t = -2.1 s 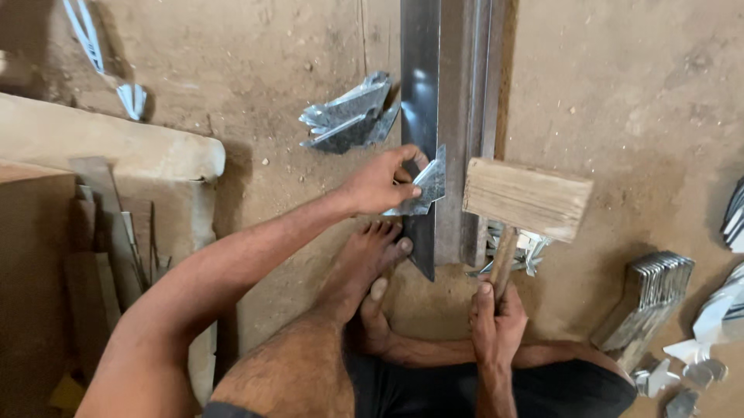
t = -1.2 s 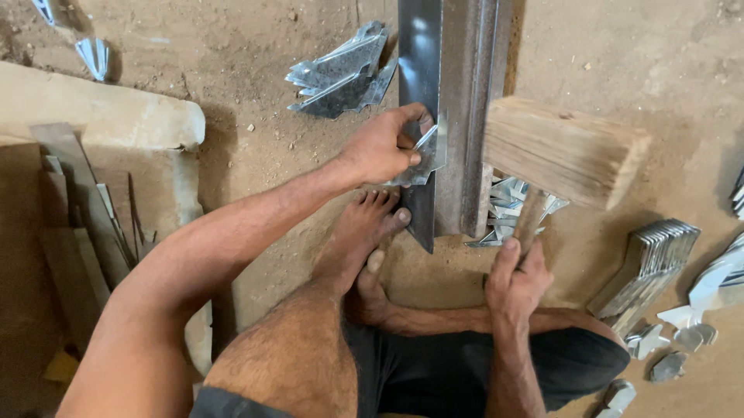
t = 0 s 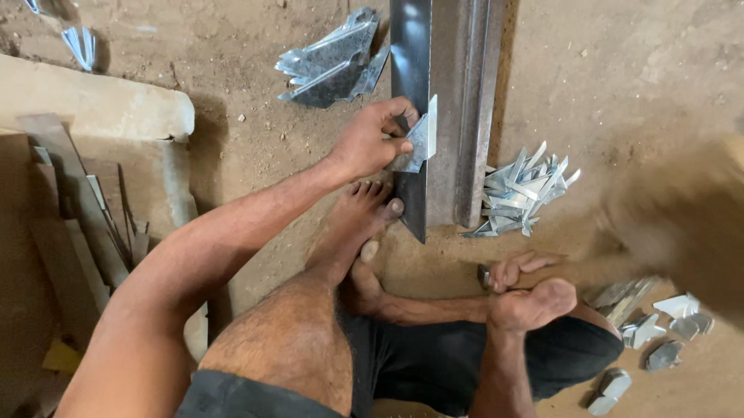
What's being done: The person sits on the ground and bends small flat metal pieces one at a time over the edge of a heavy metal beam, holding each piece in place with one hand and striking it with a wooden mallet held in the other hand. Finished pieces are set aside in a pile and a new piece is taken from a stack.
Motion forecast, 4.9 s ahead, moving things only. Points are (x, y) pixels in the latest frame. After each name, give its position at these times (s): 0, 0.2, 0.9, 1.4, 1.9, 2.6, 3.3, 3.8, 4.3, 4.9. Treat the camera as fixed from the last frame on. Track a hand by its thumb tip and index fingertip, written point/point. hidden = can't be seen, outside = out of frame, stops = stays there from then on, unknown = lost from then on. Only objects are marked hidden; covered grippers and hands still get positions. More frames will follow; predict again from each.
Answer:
wooden mallet: (680, 238) (528, 135) (551, 175) (539, 160) (613, 174) (561, 172) (509, 176) (504, 177) (563, 200) (529, 170)
triangular sheet metal piece: (420, 140) (417, 140) (414, 131) (423, 143) (457, 110) (453, 116) (430, 118) (411, 120) (415, 124) (417, 122)
left hand: (408, 149)/(411, 130) (408, 147)/(409, 129) (411, 137)/(395, 131) (426, 184)/(404, 166) (445, 96)/(440, 82) (445, 101)/(448, 88) (423, 246)/(443, 230) (401, 122)/(403, 117) (404, 114)/(398, 119) (406, 115)/(399, 121)
right hand: (538, 254)/(516, 260) (495, 224)/(481, 239) (520, 237)/(486, 242) (493, 236)/(474, 245) (538, 249)/(552, 228) (500, 242)/(521, 220) (459, 247)/(458, 229) (475, 225)/(502, 213) (502, 251)/(494, 253) (500, 240)/(494, 250)

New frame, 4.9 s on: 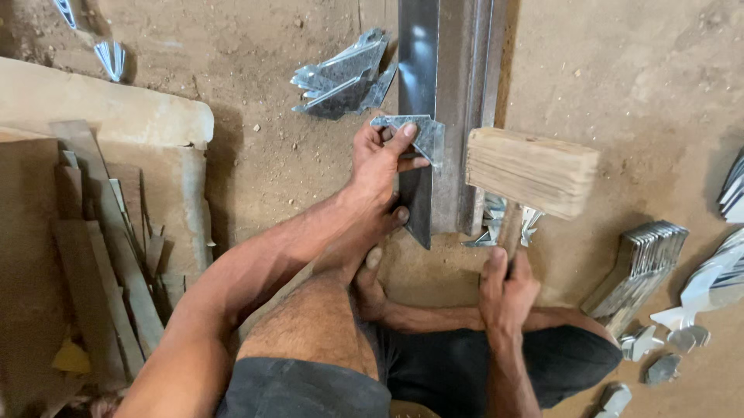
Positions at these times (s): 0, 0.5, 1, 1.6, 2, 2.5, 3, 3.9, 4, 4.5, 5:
wooden mallet: (528, 181) (562, 171) (673, 256) (710, 343) (528, 161) (579, 165) (552, 174) (528, 185) (543, 180) (483, 192) (521, 183)
triangular sheet metal piece: (421, 135) (421, 135) (422, 136) (426, 129) (422, 130) (454, 132) (471, 154) (469, 153) (470, 153) hidden hidden
triangular sheet metal piece: (334, 99) (334, 99) (334, 99) (334, 99) (334, 99) (334, 99) (334, 99) (334, 99) (334, 99) (341, 96) (392, 136)
left hand: (411, 128)/(404, 133) (413, 126)/(405, 129) (414, 122)/(409, 128) (429, 134)/(409, 104) (424, 133)/(404, 105) (446, 142)/(436, 127) (437, 180)/(446, 165) (440, 181)/(444, 166) (435, 182)/(443, 165) (344, 116)/(344, 84) (377, 146)/(383, 108)
right hand: (500, 249)/(495, 259) (514, 235)/(498, 250) (564, 277)/(524, 263) (615, 337)/(565, 296) (503, 223)/(476, 236) (522, 227)/(503, 230) (513, 241)/(511, 234) (503, 245)/(517, 229) (511, 244)/(519, 232) (462, 255)/(472, 247) (486, 254)/(484, 248)

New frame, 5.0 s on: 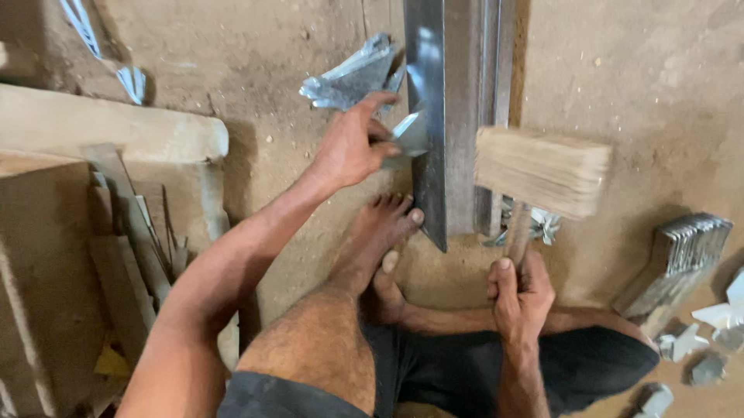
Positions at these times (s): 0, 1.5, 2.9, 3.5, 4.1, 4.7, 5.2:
wooden mallet: (539, 180) (665, 218) (497, 162) (586, 193) (595, 172) (593, 186) (527, 182)
triangular sheet metal piece: (403, 139) (436, 163) (433, 168) (494, 146) (474, 134) (473, 134) (453, 132)
left hand: (389, 149)/(394, 110) (426, 166)/(431, 149) (430, 164)/(416, 152) (464, 176)/(459, 163) (469, 121)/(461, 100) (467, 120)/(459, 101) (447, 260)/(456, 250)
right hand: (506, 255)/(504, 248) (578, 303)/(558, 298) (491, 235)/(481, 249) (527, 253)/(515, 259) (535, 249)/(545, 230) (529, 259)/(547, 240) (483, 262)/(484, 243)

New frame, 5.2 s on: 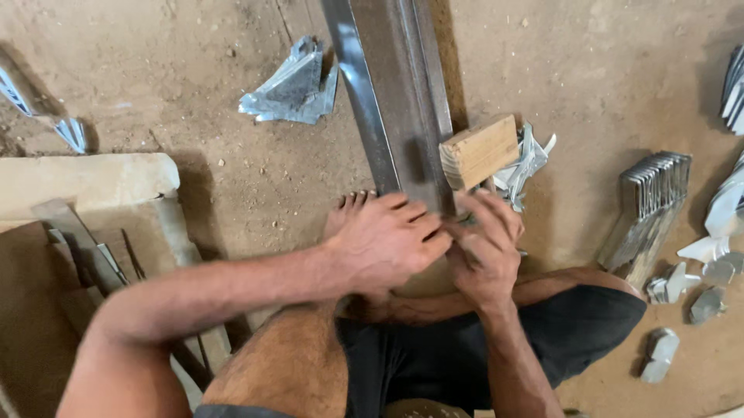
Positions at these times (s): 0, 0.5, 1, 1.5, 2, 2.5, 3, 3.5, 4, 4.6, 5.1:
wooden mallet: (479, 154) (490, 152) (493, 149) (500, 144) (550, 115) (628, 150) (707, 241) (472, 121) (544, 123) (533, 121) (503, 136)
triangular sheet metal piece: (402, 119) (377, 122) (380, 125) (383, 124) (383, 123) (385, 123) (387, 120) (381, 120) (418, 108) (439, 122) (440, 124)
left hand: (416, 246)/(421, 235) (374, 125)/(374, 119) (364, 117)/(368, 117) (370, 117)/(372, 118) (371, 116)/(376, 115) (371, 111)/(373, 116) (386, 121)/(365, 95) (390, 125)/(362, 101) (410, 112)/(411, 102) (415, 157)/(417, 148) (412, 164)/(413, 153)
right hand: (455, 241)/(448, 223) (488, 209)/(508, 190) (477, 234)/(483, 236) (489, 222)/(493, 228) (502, 204)/(490, 222) (519, 212)/(488, 216) (639, 266)/(569, 256) (476, 193)/(462, 220) (506, 195)/(486, 205) (502, 204)/(492, 211) (492, 211)/(497, 211)

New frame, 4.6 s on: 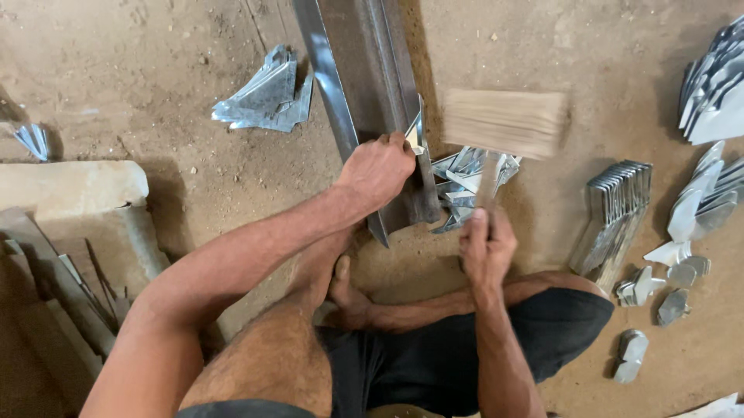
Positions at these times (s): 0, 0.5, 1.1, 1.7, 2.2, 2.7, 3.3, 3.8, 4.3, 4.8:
wooden mallet: (503, 131) (475, 145) (566, 168) (437, 151) (443, 149) (471, 146) (449, 145) (603, 196) (574, 210) (498, 110)
triangular sheet metal piece: (415, 131) (415, 133) (447, 172) hidden hidden hidden hidden hidden hidden hidden
triangular sheet metal piece: hidden hidden hidden (291, 87) (339, 126) (363, 161) (363, 163) (366, 154) stops
left hand: (392, 166)/(394, 156) (389, 172)/(390, 162) (416, 190)/(439, 172) (278, 101)/(274, 74) (335, 125)/(331, 117) (359, 163)/(359, 139) (360, 164)/(364, 134) (357, 163)/(360, 142) (357, 162)/(356, 142) (360, 157)/(352, 145)
right hand: (476, 212)/(467, 218) (467, 219)/(471, 218) (509, 238)/(498, 250) (433, 224)/(435, 222) (442, 228)/(440, 220) (456, 223)/(453, 217) (450, 214)/(460, 215) (529, 264)/(501, 258) (463, 239)/(462, 236) (478, 193)/(457, 213)

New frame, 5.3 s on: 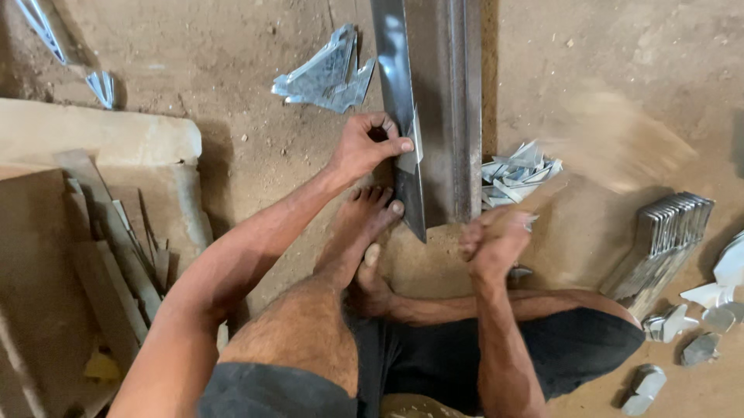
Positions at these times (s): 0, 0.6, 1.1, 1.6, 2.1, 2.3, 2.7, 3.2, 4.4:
wooden mallet: (604, 157) (601, 142) (573, 157) (513, 164) (507, 160) (510, 163) (560, 183) (505, 158) (689, 224)
triangular sheet metal piece: (412, 145) (463, 119) (455, 116) (465, 120) (427, 199) (404, 119) (408, 122) stops
left hand: (411, 141)/(394, 143) (453, 98)/(454, 79) (447, 98)/(446, 80) (443, 109)/(452, 101) (424, 194)/(422, 190) (401, 124)/(397, 118) (396, 113)/(395, 114) (398, 113)/(392, 118) (401, 107)/(399, 108)
right hand: (510, 208)/(484, 217) (543, 236)/(550, 220) (515, 235)/(538, 214) (494, 235)/(525, 215) (455, 224)/(459, 214) (487, 216)/(514, 202) (502, 243)/(504, 242) (483, 229)/(497, 225) (545, 232)/(505, 234)

